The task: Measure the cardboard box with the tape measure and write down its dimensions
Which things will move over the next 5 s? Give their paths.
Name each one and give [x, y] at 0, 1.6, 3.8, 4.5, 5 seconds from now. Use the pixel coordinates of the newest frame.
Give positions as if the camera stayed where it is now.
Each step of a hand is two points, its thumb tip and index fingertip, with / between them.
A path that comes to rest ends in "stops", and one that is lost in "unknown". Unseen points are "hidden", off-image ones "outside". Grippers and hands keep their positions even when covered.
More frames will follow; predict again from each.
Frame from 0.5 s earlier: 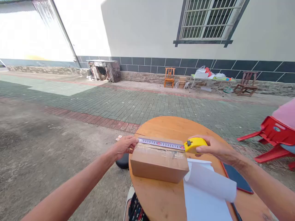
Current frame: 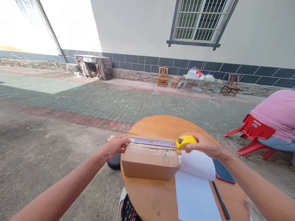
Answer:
brown cardboard box: [150, 158] [150, 158] [148, 150] [148, 153] [148, 153]
yellow tape measure: [186, 142] [151, 189] hidden outside [150, 190]
left hand: [132, 141]/[128, 144] [155, 134]/[152, 135] [170, 158]/[165, 165] [158, 179]/[153, 179] [152, 129]/[149, 131]
right hand: [186, 147]/[178, 140] [137, 196]/[150, 170] unknown

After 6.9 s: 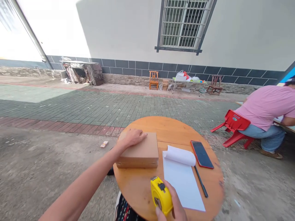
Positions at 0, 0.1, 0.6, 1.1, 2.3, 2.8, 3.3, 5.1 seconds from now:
brown cardboard box: [138, 150] [138, 152] [135, 155] [132, 156] [131, 148] stops
yellow tape measure: hidden hidden [167, 205] [155, 163] [134, 140] stops
left hand: [146, 134]/[143, 136] [146, 138]/[142, 140] [145, 142]/[142, 141] [132, 139]/[132, 135] [149, 191]/[151, 179] [170, 158]/[158, 150] [160, 163]/[167, 160] [178, 194]/[176, 182]

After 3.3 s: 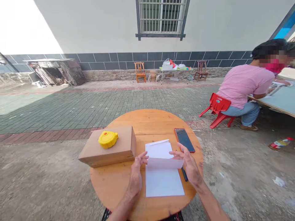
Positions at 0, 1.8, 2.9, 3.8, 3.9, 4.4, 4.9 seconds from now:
black pen: [184, 173] hidden [160, 153] stops
left hand: [136, 158]/[147, 153] [158, 184]/[156, 173] [154, 179]/[154, 169] [154, 179]/[154, 168] [154, 180]/[154, 169] [155, 179]/[154, 169] [155, 180]/[154, 166]

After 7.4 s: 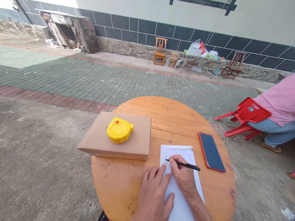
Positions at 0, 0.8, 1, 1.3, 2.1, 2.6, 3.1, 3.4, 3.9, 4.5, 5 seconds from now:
black pen: [183, 164] [185, 165] [185, 164] [187, 164] [186, 163] [187, 164] [195, 164] [192, 177] [187, 181] stops
left hand: [172, 193]/[171, 177] [173, 193]/[172, 176] [172, 192]/[172, 175] [172, 192]/[172, 176] [172, 192]/[172, 177] [171, 192]/[172, 177] [172, 192]/[172, 177] [171, 192]/[172, 178] [170, 193]/[172, 180] [173, 183]/[175, 171] [164, 209]/[169, 193]
right hand: [171, 158]/[169, 163] [172, 157]/[171, 162] [173, 157]/[172, 162] [174, 157]/[173, 162] [174, 157]/[172, 161] [174, 157]/[172, 162] [180, 154]/[178, 156] [186, 167]/[182, 158] [198, 189]/[187, 175] [191, 195]/[186, 181] [197, 197]/[196, 183]

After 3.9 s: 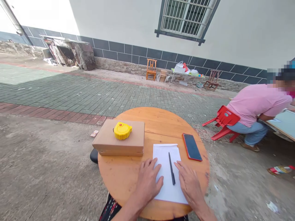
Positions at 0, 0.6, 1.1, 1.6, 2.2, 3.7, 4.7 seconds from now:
brown cardboard box: [120, 138] [120, 138] [120, 138] [119, 141] [125, 146] [126, 162] [126, 162]
yellow tape measure: [122, 130] [122, 130] [122, 130] [122, 130] [158, 135] [183, 198] [173, 144]
left hand: [161, 177]/[162, 168] [163, 171]/[164, 162] [156, 186]/[158, 174] [95, 156]/[92, 145] [96, 154]/[98, 141] [75, 164]/[71, 178] [108, 139]/[99, 146]
right hand: [181, 173]/[173, 164] [176, 178]/[173, 170] [180, 178]/[180, 169] [121, 138]/[127, 124] [158, 135]/[156, 132] [189, 204]/[177, 179] [176, 143]/[172, 145]

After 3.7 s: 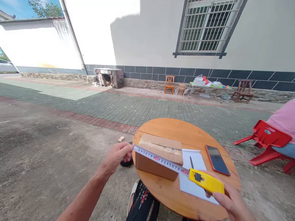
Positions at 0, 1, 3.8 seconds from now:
yellow tape measure: [206, 182] [195, 148] [165, 191]
left hand: [134, 145]/[130, 154] [144, 137]/[138, 142] [160, 151]/[161, 155]
right hand: [211, 188]/[200, 175] [198, 146]/[194, 148] unknown

